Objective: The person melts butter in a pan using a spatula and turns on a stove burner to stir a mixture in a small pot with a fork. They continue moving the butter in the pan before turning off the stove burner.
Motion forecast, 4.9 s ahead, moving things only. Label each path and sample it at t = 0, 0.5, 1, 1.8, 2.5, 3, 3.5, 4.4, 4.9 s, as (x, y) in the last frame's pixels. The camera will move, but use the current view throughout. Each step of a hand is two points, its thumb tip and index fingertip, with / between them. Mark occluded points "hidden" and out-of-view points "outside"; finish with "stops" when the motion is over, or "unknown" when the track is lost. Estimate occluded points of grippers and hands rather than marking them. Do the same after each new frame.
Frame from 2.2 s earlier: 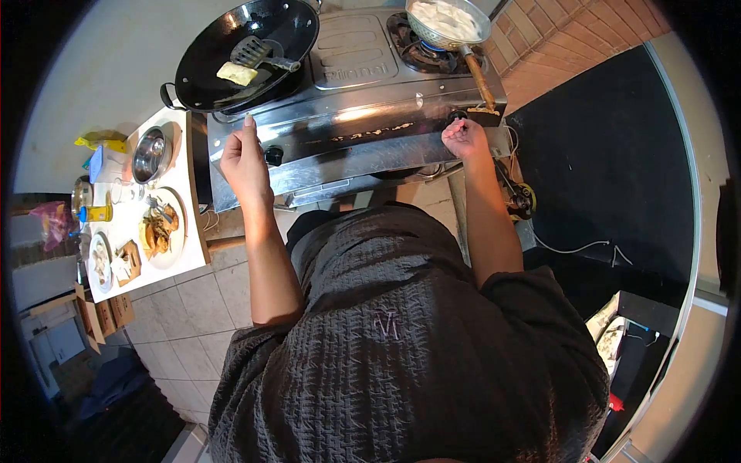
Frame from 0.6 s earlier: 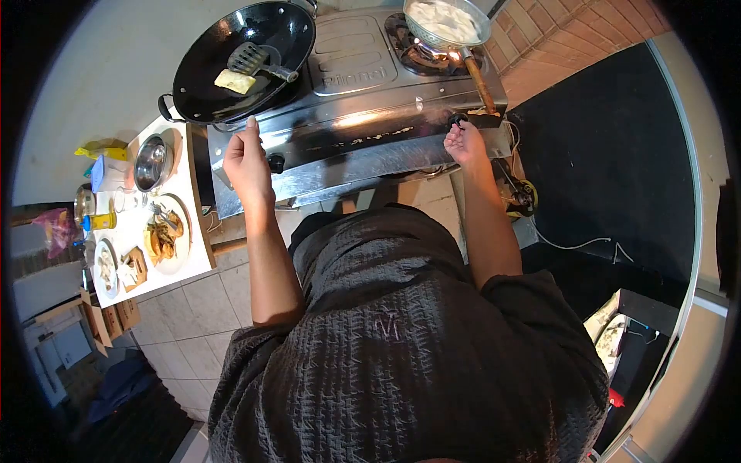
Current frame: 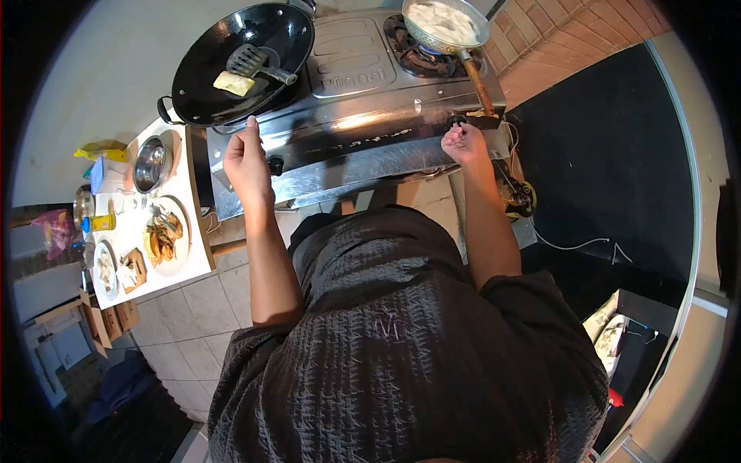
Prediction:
slotted metal spatula: (259, 67) (259, 67) (259, 67) (259, 67) (259, 67) (255, 68) (262, 52) (265, 53) (261, 49)
left hand: (251, 121)/(259, 145) (254, 118)/(262, 140) (254, 113)/(259, 138) (210, 118)/(220, 140) (130, 145)/(136, 159) (133, 135)/(138, 151) (135, 132)/(141, 147) (140, 129)/(147, 142) (157, 117)/(165, 123)
right hand: (459, 122)/(457, 125) (459, 123)/(458, 125) (461, 123)/(457, 125) (390, 96)/(388, 109) (286, 69)/(304, 69) (278, 73)/(286, 57) (291, 36)/(294, 33) (284, 21)/(287, 20) (279, 19)/(282, 15)

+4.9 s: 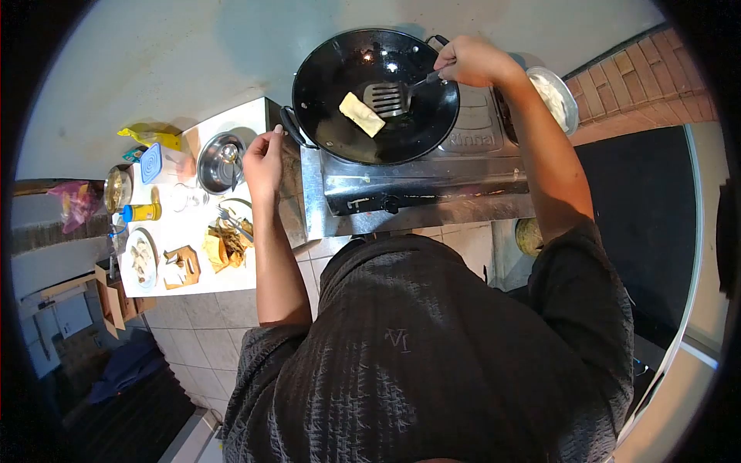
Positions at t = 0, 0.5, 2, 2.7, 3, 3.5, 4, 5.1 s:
slotted metal spatula: (408, 90) (401, 94) (418, 79) (417, 71) (418, 74) (418, 77) (421, 76) (396, 96)
yellow slab of butter: (361, 115) (359, 118) (375, 101) (374, 102) (374, 102) (370, 106) (372, 104) (355, 121)
left hand: (278, 129)/(282, 136) (255, 131)/(270, 140) (280, 125)/(286, 135) (283, 125)/(289, 136) (281, 126)/(288, 137) (280, 128)/(288, 139) stops
right hand: (446, 76)/(443, 68) (440, 80)/(438, 72) (452, 84)/(449, 80) (453, 83)/(450, 80) (452, 86)/(448, 83) (452, 91)/(447, 86) (453, 85)/(448, 81) (437, 97)/(434, 89)

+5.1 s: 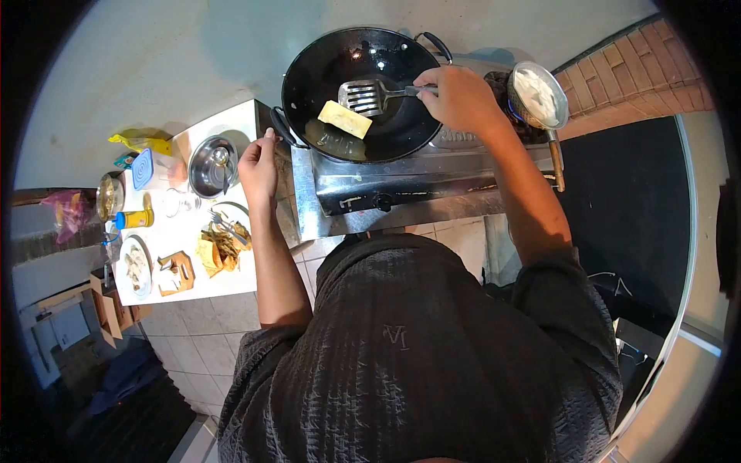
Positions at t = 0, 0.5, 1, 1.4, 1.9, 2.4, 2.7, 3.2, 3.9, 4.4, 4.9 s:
slotted metal spatula: (386, 94) (400, 86) (395, 78) (402, 87) (408, 77) (403, 74) (407, 77) (407, 77) (399, 70) stops
yellow slab of butter: (345, 119) (355, 114) (365, 99) (356, 113) stops

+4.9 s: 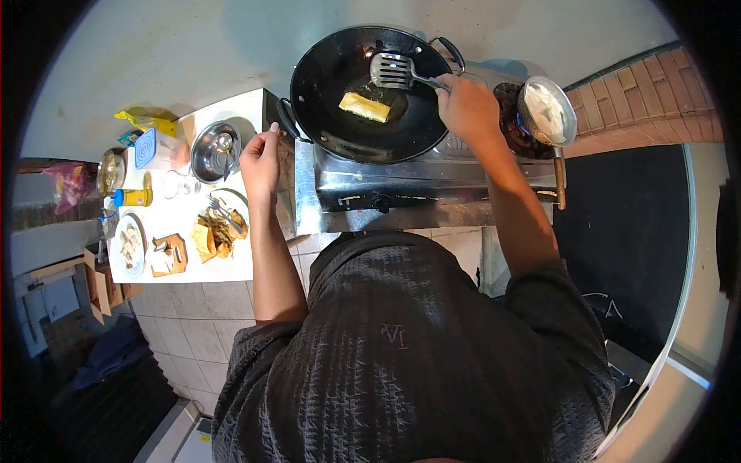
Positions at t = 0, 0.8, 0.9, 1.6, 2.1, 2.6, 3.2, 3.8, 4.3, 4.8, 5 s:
slotted metal spatula: (412, 76) (399, 99) (399, 99) (399, 120) (403, 139) (436, 190) hidden hidden hidden hidden hidden
yellow slab of butter: (365, 108) (357, 121) (360, 119) (365, 105) stops
right hand: (441, 93)/(442, 84) (446, 108)/(446, 99) (444, 112)/(443, 104) (443, 156)/(440, 137) (431, 182)/(444, 162) (438, 253)/(441, 253) (395, 222)/(403, 214) (379, 212)/(382, 202) stops

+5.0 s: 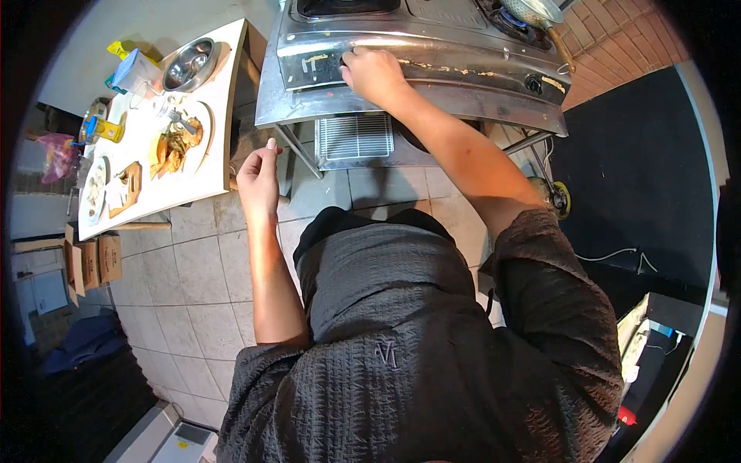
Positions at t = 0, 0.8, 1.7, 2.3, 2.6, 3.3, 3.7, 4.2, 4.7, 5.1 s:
left hand: (271, 142)/(280, 152) (223, 28)/(233, 39) outside outside outside outside outside outside stops
right hand: (344, 68)/(352, 64) outside outside outside outside outside outside outside outside outside

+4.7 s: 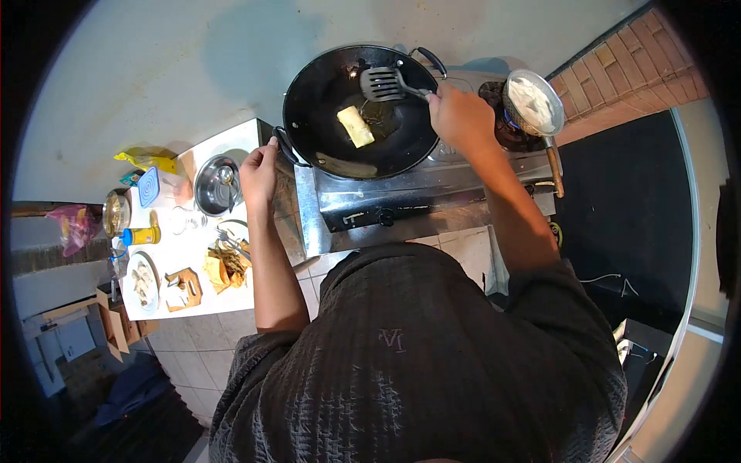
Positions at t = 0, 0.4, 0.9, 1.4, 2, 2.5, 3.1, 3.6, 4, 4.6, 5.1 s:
slotted metal spatula: (402, 87) (399, 101) (401, 100) (408, 91) (400, 97) (403, 99) (394, 100) (398, 103) (403, 102) (395, 111) (398, 103)

